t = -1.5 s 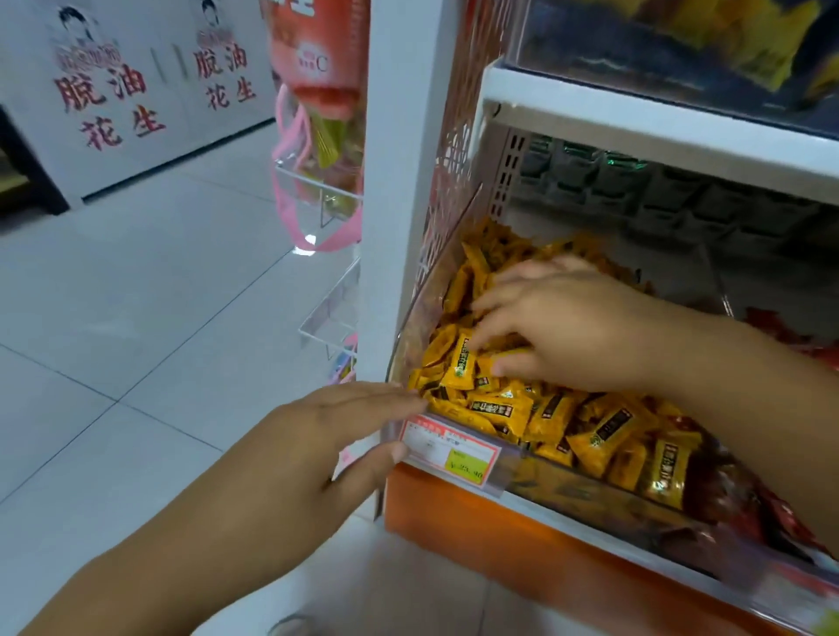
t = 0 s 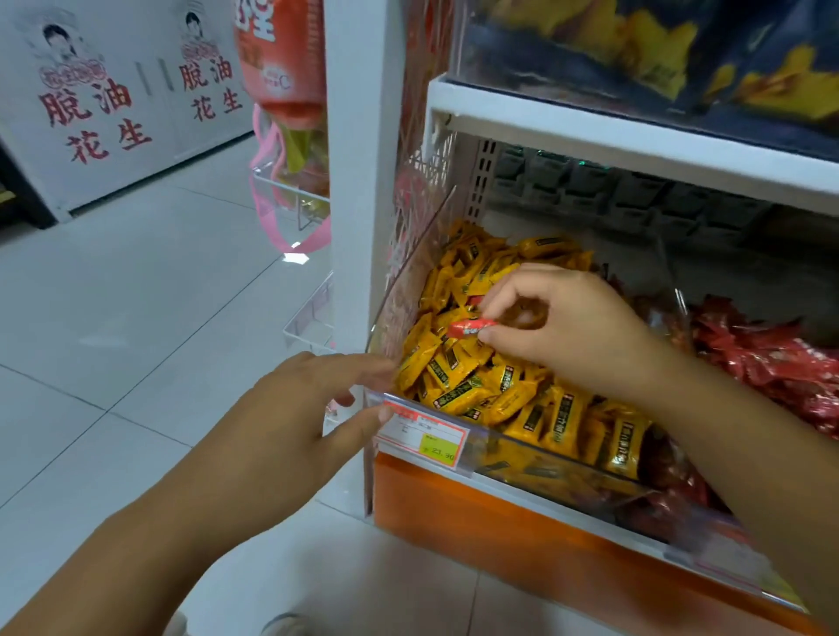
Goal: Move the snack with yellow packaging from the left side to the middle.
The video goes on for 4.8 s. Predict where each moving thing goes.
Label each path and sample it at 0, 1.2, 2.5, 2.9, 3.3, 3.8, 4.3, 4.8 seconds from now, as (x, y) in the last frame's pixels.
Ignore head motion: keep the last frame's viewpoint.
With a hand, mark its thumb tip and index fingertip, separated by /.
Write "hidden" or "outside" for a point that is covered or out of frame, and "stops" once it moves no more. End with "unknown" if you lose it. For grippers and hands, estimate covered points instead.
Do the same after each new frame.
red wrapped candy: (469, 327) (482, 305) hidden hidden hidden hidden hidden hidden
small bunch of red wrapped candies: hidden hidden (644, 417) (627, 412) (606, 387) (697, 323) hidden hidden
purple and white wrapped candy: hidden hidden hidden hidden hidden (597, 380) (597, 380) (591, 360)
left hand: (386, 420)/(413, 368) (459, 397)/(476, 367) (491, 426)/(500, 396) (507, 432)/(513, 392) (502, 431)/(508, 388) (547, 424)/(554, 381) (612, 441)/(600, 405) (568, 413)/(558, 384)
right hand: (473, 335)/(481, 329) (473, 311)/(470, 291) (490, 339)/(476, 261) (636, 445)/(566, 382) (598, 405)/(568, 371) (667, 332)/(640, 312) (832, 386)/(763, 319) (588, 370)/(569, 358)

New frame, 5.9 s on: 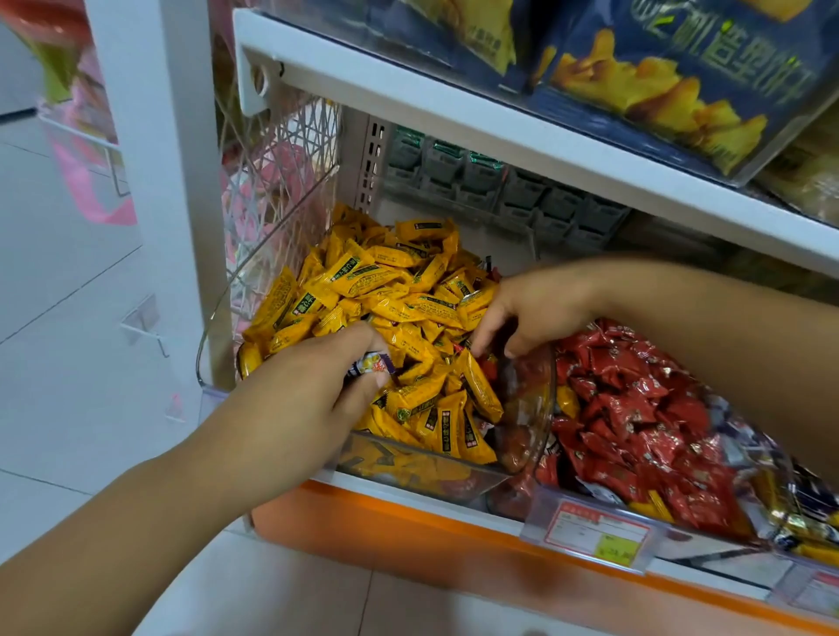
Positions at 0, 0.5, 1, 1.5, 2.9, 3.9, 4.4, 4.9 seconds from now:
purple and white wrapped candy: (371, 365) (368, 372) (361, 371) (370, 383) (342, 380) (345, 383) (352, 386) (388, 405)
red wrapped candy: (486, 363) (491, 363) (485, 331) hidden hidden hidden hidden hidden
red wrapped candy: hidden hidden hidden (500, 356) (474, 352) hidden hidden hidden
left hand: (390, 374)/(391, 372) (388, 381)/(389, 380) (378, 379)/(380, 376) (394, 389)/(398, 393) (368, 390)/(370, 392) (367, 399)/(374, 391) (377, 399)/(382, 396) (410, 417)/(418, 407)
right hand: (502, 355)/(466, 352) (491, 384)/(471, 371) (478, 338)/(462, 334) (530, 355)/(503, 332) (480, 354)/(449, 349) (500, 301)/(477, 293) (497, 303)/(467, 300) (574, 282)/(544, 274)

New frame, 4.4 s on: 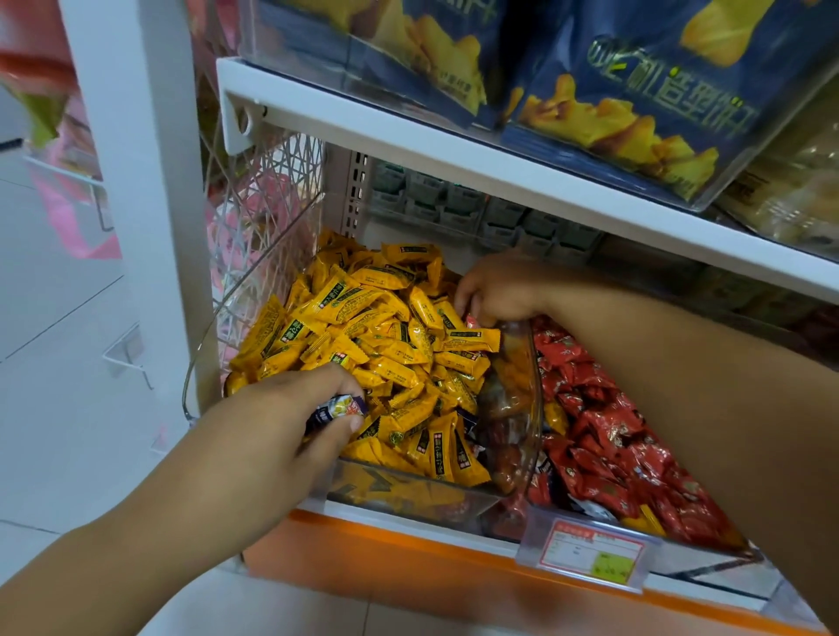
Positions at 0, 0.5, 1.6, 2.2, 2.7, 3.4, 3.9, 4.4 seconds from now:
purple and white wrapped candy: (338, 410) (376, 430) (373, 427) (356, 428) (354, 423) (355, 417) (347, 416) (367, 427)
left hand: (365, 423)/(369, 420) (398, 441)/(405, 430) (395, 439)/(402, 430) (377, 450)/(385, 415) (387, 440)/(391, 421) (382, 425)/(387, 414) (371, 428)/(379, 423) (395, 443)/(404, 438)
right hand: (483, 319)/(453, 318) (555, 299)/(525, 292) (579, 325)/(556, 286) (468, 355)/(443, 323) (438, 338)/(410, 311) (474, 354)/(471, 340) (478, 337)/(450, 322) (499, 332)/(470, 318)

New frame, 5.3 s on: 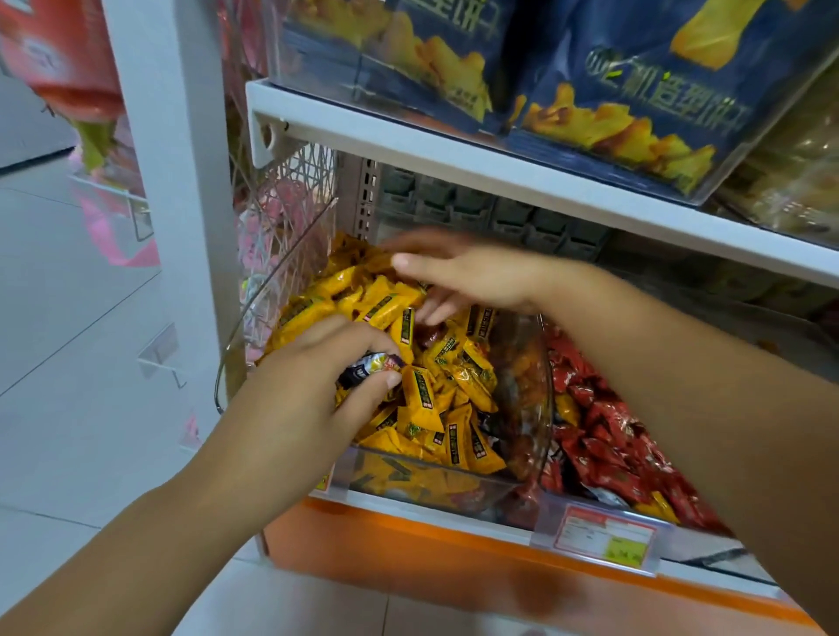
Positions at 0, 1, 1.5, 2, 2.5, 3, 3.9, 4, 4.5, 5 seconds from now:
purple and white wrapped candy: (371, 366) (363, 380) (394, 399) (358, 392) (375, 402) (377, 408) (381, 404) (389, 397) (423, 353) (700, 385)
purple and white wrapped candy: hidden hidden hidden hidden hidden hidden (500, 401) (498, 391) (531, 333) outside
left hand: (397, 378)/(404, 364) (388, 391)/(394, 370) (422, 410)/(426, 396) (383, 399)/(391, 389) (404, 409)/(405, 407) (401, 418)/(405, 416) (407, 414)/(411, 411) (416, 406)/(418, 402) (434, 360)/(453, 348) (705, 402)/(756, 385)
right hand: (392, 274)/(378, 256) (476, 334)/(450, 335) (582, 315)/(568, 310) (428, 402)/(388, 358) (474, 401)/(444, 382) (500, 456)/(452, 419) (509, 417)/(473, 387) (505, 413)/(476, 389) (523, 356)/(528, 333) outside

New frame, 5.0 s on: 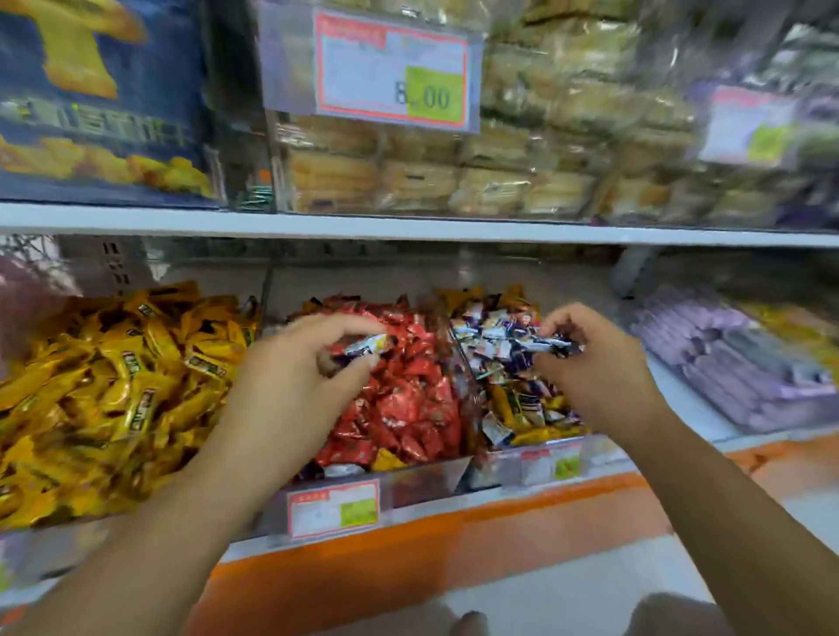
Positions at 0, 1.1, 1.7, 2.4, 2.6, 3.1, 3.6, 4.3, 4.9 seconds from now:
red wrapped candy: hidden (234, 470) (239, 471) (243, 472) (234, 476) (202, 431) (351, 300) hidden hidden
left hand: (380, 360)/(396, 335) (158, 440)/(157, 378) (75, 490)/(113, 432) (78, 496)/(113, 430) (73, 496)/(113, 433) (62, 503)/(114, 433) (61, 507)/(124, 426) (94, 483)/(112, 397) (134, 434)/(98, 349)
right hand: (537, 359)/(542, 343) (314, 373)/(274, 358) (254, 486)/(217, 473) (253, 494)/(234, 489) (246, 508)/(230, 499) (209, 462)/(175, 458) (343, 326)/(326, 297) (189, 363)/(183, 307) (192, 304)/(199, 302)

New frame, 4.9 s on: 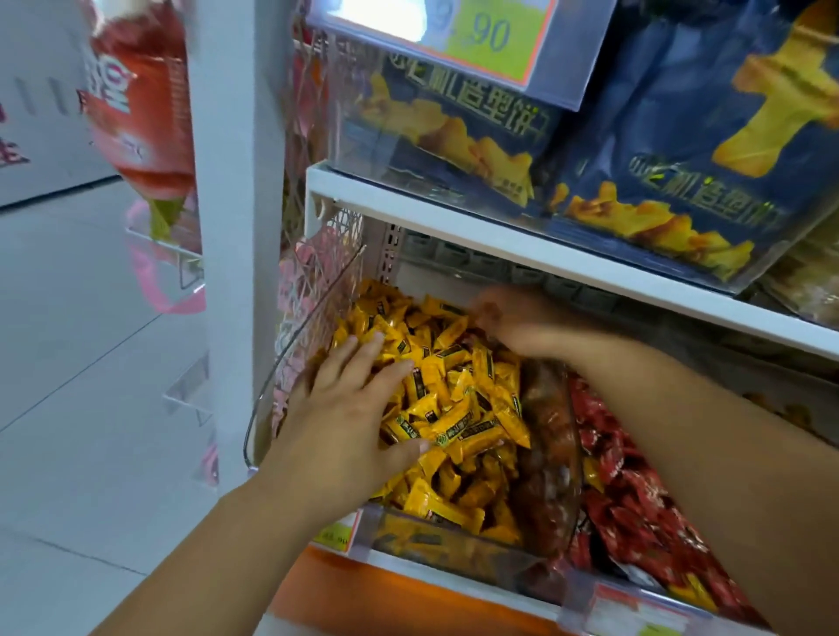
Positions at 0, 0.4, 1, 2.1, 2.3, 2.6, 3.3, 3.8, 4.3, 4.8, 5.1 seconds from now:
red wrapped candy: hidden (463, 349) (501, 357) hidden hidden hidden hidden hidden hidden hidden hidden
purple and white wrapped candy: hidden hidden hidden (487, 345) (487, 345) (487, 345) (490, 338) (493, 330) (474, 382) (473, 396) (482, 409)
red wrapped candy: hidden hidden hidden hidden hidden hidden hidden hidden hidden (460, 377) (515, 324)
left hand: (430, 438)/(414, 345) (421, 435)/(406, 348) (430, 447)/(408, 360) (481, 444)/(457, 371) (459, 437)/(438, 354) (423, 450)/(413, 354) (418, 444)/(404, 355) (423, 450)/(410, 350) (445, 415)/(441, 341) (461, 405)/(464, 376) (449, 386)/(448, 368)
right hand: (470, 320)/(466, 316) (456, 367)/(443, 346) (486, 359)/(484, 345) (621, 374)/(603, 351) (543, 334)/(520, 320) (498, 372)/(461, 329) (491, 374)/(470, 367) (477, 373)/(461, 339) (514, 350)/(480, 337) (465, 399)/(450, 388) (516, 339)/(497, 333)

